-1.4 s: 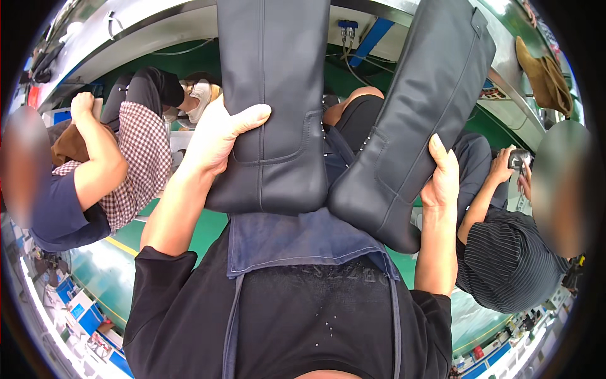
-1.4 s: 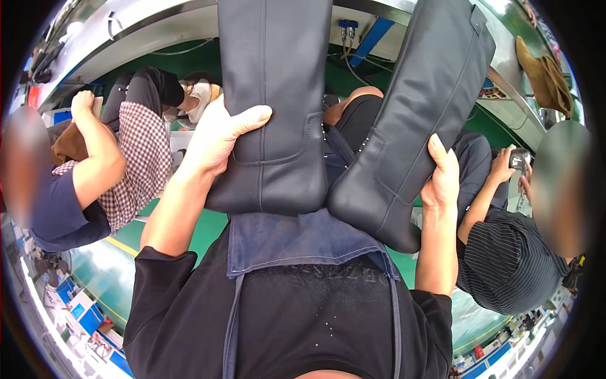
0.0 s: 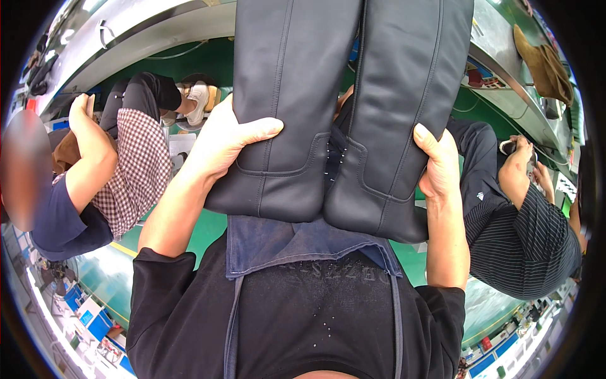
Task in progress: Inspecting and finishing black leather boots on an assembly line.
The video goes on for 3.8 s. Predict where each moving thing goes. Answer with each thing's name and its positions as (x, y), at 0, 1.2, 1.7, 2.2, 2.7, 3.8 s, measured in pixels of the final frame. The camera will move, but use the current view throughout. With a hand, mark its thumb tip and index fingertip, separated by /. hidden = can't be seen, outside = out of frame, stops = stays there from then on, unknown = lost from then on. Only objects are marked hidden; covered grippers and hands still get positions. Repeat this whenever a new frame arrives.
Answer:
tall black leather boot: (287, 114) (268, 100) (261, 101) (268, 105) (273, 102) (258, 94)
tall black leather boot: hidden (416, 102) (417, 102) (428, 107) (432, 111) (428, 98)
left hand: (281, 124)/(274, 94) (245, 112)/(264, 90) (234, 117)/(264, 94) (237, 119)/(263, 93) (242, 119)/(270, 93) (232, 120)/(264, 85)

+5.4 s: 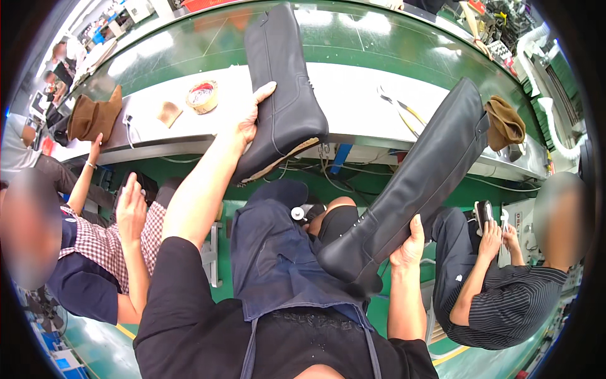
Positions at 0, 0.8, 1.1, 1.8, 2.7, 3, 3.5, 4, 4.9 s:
tall black leather boot: (282, 95) (261, 97) (282, 92) (293, 91) (297, 109) stops
tall black leather boot: (417, 185) (405, 168) (411, 185) (412, 172) (378, 237) (370, 255) (343, 250) (340, 250) (343, 256)
left hand: (274, 84)/(276, 81) (247, 81)/(268, 81) (274, 72)/(271, 72) (293, 95)/(276, 77) (293, 243)/(303, 218) (308, 252)/(319, 234) (303, 248)/(313, 225) (299, 247)/(305, 229) (302, 256)/(313, 236)
right hand: (417, 216)/(405, 199) (413, 193)/(399, 179) (431, 190)/(412, 173) (409, 200)/(391, 177) (344, 248)/(341, 235) (339, 285)/(345, 266) (342, 262)/(352, 246) (337, 263)/(349, 243) (342, 269)/(353, 252)

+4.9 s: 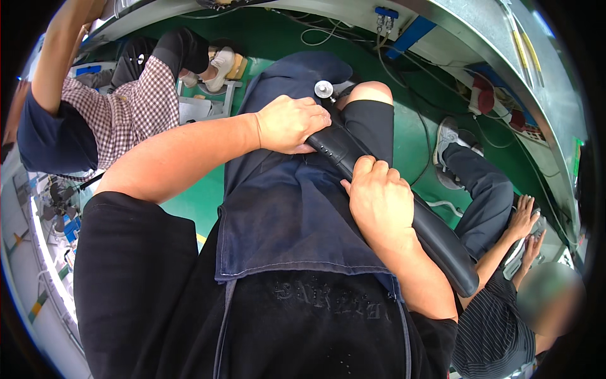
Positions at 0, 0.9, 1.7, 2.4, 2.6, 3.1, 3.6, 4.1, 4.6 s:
tall black leather boot: (360, 166) (368, 185) (366, 183) (389, 198) (395, 203) (471, 171) (522, 155) (519, 166) (524, 129)
left hand: (306, 145)/(328, 122) (322, 166)/(342, 137) (321, 174)/(337, 148) (340, 189)/(361, 161) (357, 177)/(363, 167) (358, 168)/(373, 129) outside outside outside
right hand: (351, 184)/(374, 168) (366, 207)/(388, 193) (365, 210)/(386, 190) (408, 240)/(427, 216) (405, 238)/(425, 216) (412, 217)/(441, 204) (422, 233)/(435, 149) (460, 217)/(471, 160) (465, 187)/(470, 137)

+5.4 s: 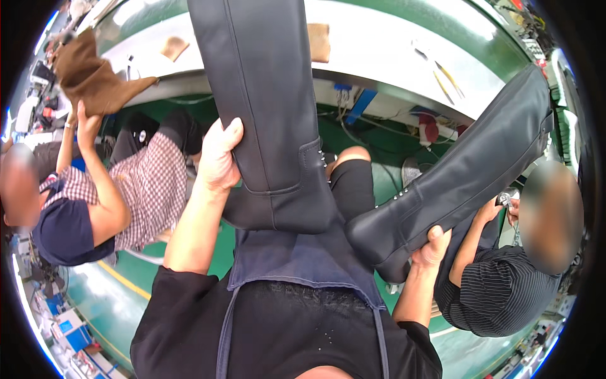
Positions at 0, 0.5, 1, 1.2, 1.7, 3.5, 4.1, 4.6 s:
tall black leather boot: (270, 114) (257, 181) (263, 182) (265, 183) hidden (280, 193) (290, 195) (297, 192)
tall black leather boot: (454, 185) (423, 211) (416, 210) (418, 211) (420, 211) (406, 201) (389, 201) (385, 201)
left hand: (237, 120)/(256, 103) (228, 162)/(247, 152) unknown
right hand: (435, 230)/(435, 196) (420, 239)/(408, 218) (413, 238)/(406, 220) (413, 237)/(406, 219) (416, 237)/(410, 218) (400, 239)/(400, 211) (392, 237)/(391, 211) (388, 234)/(387, 207)

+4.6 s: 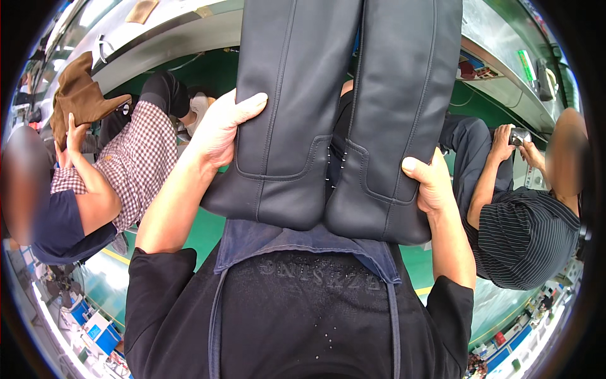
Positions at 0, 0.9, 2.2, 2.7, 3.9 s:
tall black leather boot: (289, 116) (180, 79) (221, 129) (218, 132) (258, 119)
tall black leather boot: (396, 123) outside outside stops
yellow-handled hammer-head pliers: (438, 1) (438, 1) (438, 1) (438, 1) (313, 121)
left hand: (262, 95)/(276, 89) (149, 93)/(169, 68) (213, 129)/(239, 111) (234, 132)/(246, 118) (232, 106)/(261, 99)
right hand: (405, 161)/(399, 133) outside (293, 219)/(264, 135) (396, 39)/(395, 12) (329, 171)/(323, 121)

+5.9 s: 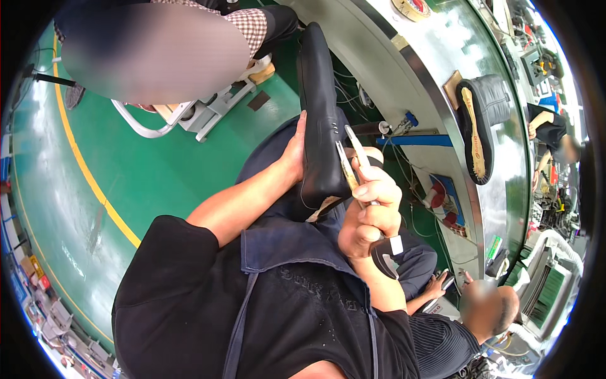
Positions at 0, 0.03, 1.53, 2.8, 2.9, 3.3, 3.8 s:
yellow-handled hammer-head pliers: (367, 199) (367, 199) (409, 210) (442, 293) (367, 176) (369, 176) (434, 268)
right hand: (367, 240)/(360, 216) (365, 240)/(359, 215) (384, 222)/(390, 190) (402, 265)/(411, 240) (366, 204)/(372, 178) (365, 203)/(374, 174) (389, 258)/(396, 242)

